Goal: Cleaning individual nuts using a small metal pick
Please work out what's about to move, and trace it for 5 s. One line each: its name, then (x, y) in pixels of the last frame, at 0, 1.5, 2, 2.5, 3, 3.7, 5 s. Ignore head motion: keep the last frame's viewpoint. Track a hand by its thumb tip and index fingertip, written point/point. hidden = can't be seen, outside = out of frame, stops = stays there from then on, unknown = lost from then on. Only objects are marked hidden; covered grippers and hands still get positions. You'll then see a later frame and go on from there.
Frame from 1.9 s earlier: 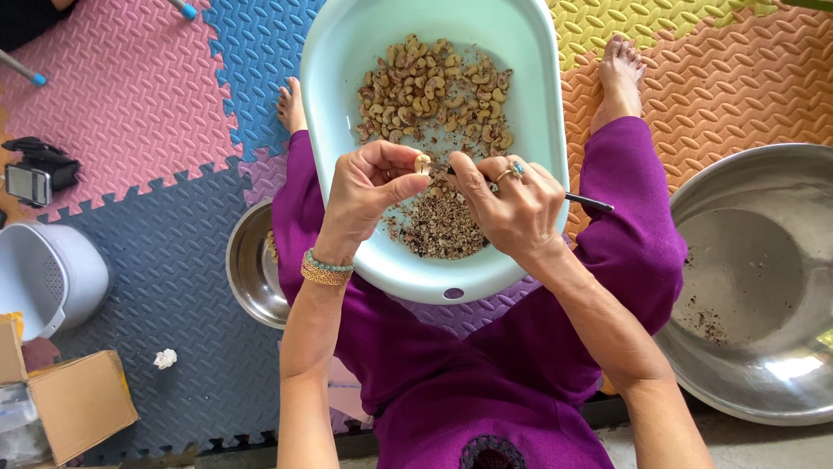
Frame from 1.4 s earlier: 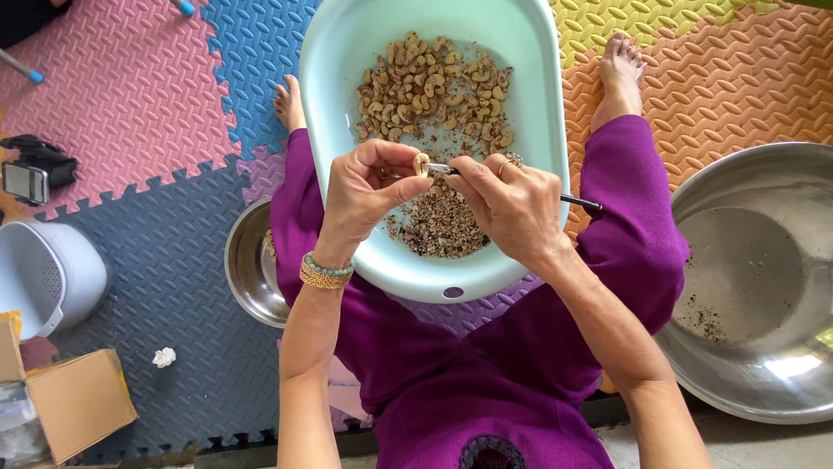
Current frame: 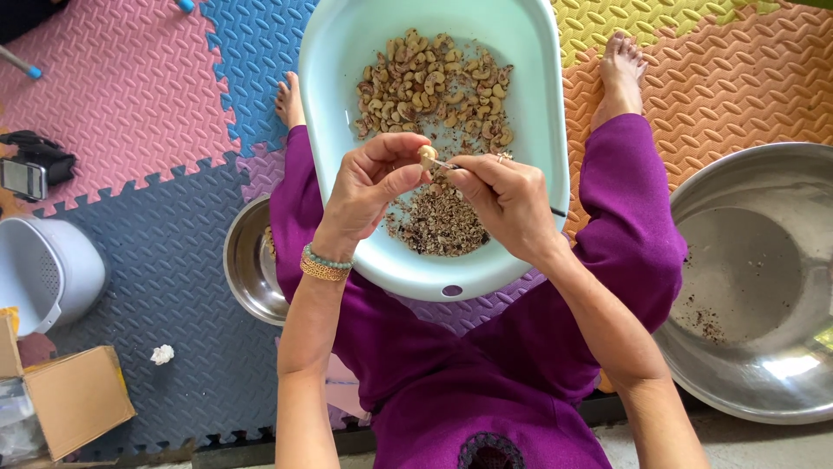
small metal pick with black handle: (498, 188) (484, 185) (481, 181) (479, 165) (493, 188) (495, 184) (501, 181)
left hand: (418, 168)/(421, 141) (446, 170)/(445, 149) (444, 169)/(442, 145) (413, 153)/(411, 132) (409, 150)/(410, 134) (409, 157)/(413, 143) (421, 169)/(423, 151)
right hand: (457, 171)/(447, 168) (452, 160)/(443, 160) (455, 156)/(448, 161) (471, 158)/(454, 149) (453, 174)/(444, 155) (454, 171)/(448, 155) (467, 162)/(455, 151)

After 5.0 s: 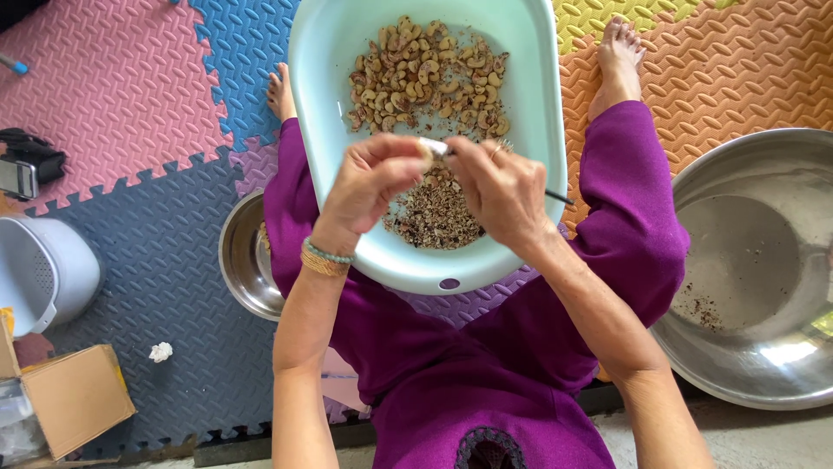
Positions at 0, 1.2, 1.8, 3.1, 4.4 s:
small metal pick with black handle: (496, 172) (506, 166) (498, 176) (499, 176) (517, 128)
left hand: (414, 161)/(416, 143) (409, 160)/(409, 141) (406, 159)/(409, 141) (413, 164)/(410, 140) (249, 221)/(225, 207)
right hand: (461, 153)/(449, 142) (458, 151)/(449, 136) (449, 165)/(443, 155) (449, 166)/(443, 156) (513, 124)/(490, 117)

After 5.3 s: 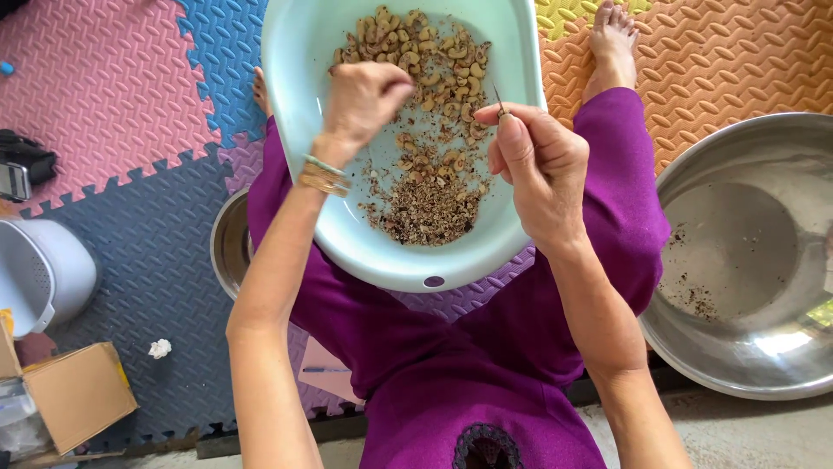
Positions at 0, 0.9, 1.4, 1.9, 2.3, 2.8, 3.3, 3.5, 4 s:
small metal pick with black handle: (504, 115) (482, 114) (462, 121) (458, 135) (453, 155) (472, 165) stops
cashew nut with brown skin patches: hidden (437, 114) (424, 126) (413, 121) (406, 118) stops
left hand: (408, 82)/(415, 82) (438, 117)/(438, 106) (426, 144)/(416, 121) (415, 141)/(402, 121) (407, 134)/(395, 125) (407, 138)/(396, 130) (406, 134)/(395, 127) (407, 135)/(395, 128) (399, 129)/(386, 121)
right hand: (502, 126)/(482, 117) (456, 108)/(461, 95) (432, 127)/(433, 127) (431, 138)/(433, 109) (433, 144)/(423, 147) (435, 145)/(425, 140) (437, 136)/(426, 127) (431, 142)/(424, 138) (437, 141)/(426, 129)

